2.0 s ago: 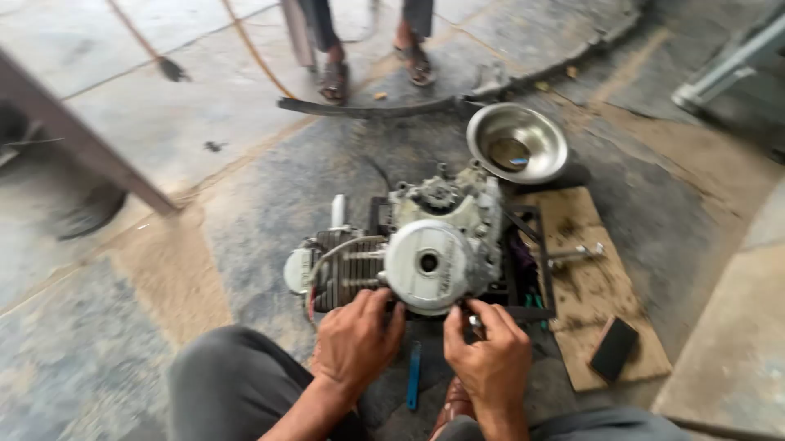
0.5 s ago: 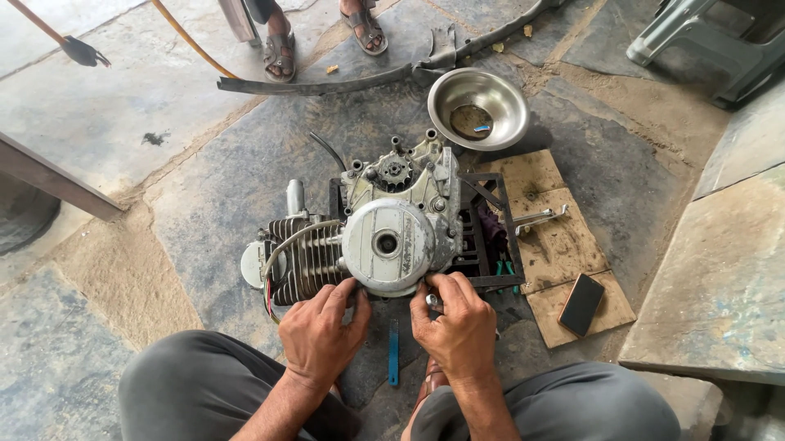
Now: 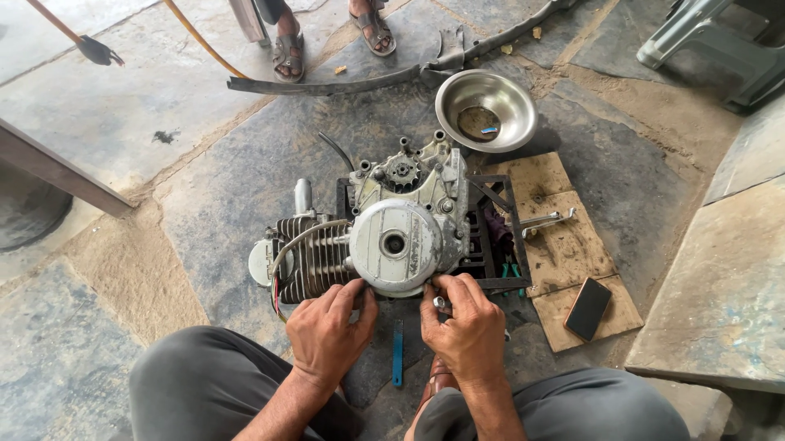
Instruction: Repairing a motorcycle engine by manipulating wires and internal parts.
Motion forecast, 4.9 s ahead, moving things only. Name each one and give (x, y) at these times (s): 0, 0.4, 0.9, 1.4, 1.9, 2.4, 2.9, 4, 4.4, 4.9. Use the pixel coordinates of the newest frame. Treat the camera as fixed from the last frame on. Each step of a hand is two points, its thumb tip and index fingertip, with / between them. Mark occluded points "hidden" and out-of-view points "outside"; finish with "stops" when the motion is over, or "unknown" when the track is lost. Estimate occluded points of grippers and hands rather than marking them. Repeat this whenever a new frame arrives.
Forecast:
small chrome socket tool: (439, 303) (444, 307) (451, 308) (471, 299) (466, 297) (476, 292) (473, 294) (479, 286) stops
right hand: (426, 290)/(436, 287) (429, 290)/(437, 285) (435, 287)/(437, 292) (443, 282)/(452, 273) (440, 287)/(451, 275) (444, 287)/(454, 274) (443, 283)/(454, 270) stops

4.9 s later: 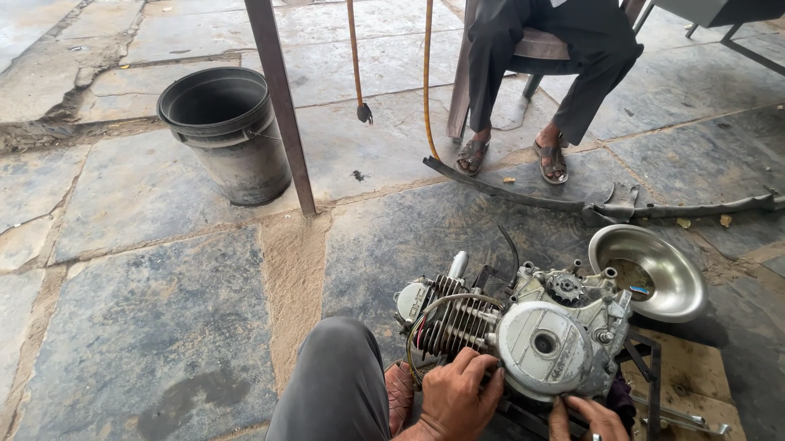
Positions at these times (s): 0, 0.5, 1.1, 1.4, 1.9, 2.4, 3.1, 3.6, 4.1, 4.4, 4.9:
small chrome socket tool: (596, 437) (598, 440) (597, 440) (603, 440) outside outside outside (596, 439) (592, 418) (592, 425) (593, 437)
right hand: (558, 402)/(574, 399) (558, 403)/(577, 409) (557, 402)/(578, 415) (558, 399)/(583, 409) (563, 399)/(584, 413) (562, 400)/(584, 410) (554, 404)/(575, 410) (565, 408)/(580, 402) (578, 401)/(568, 395) (582, 406)/(584, 392) (566, 425)/(581, 412)

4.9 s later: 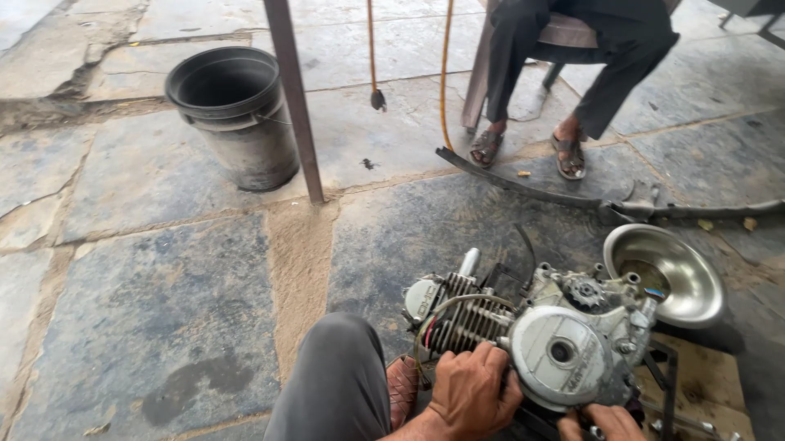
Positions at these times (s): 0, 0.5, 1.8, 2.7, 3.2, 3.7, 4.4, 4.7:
small chrome socket tool: (595, 431) (589, 439) outside outside outside stops

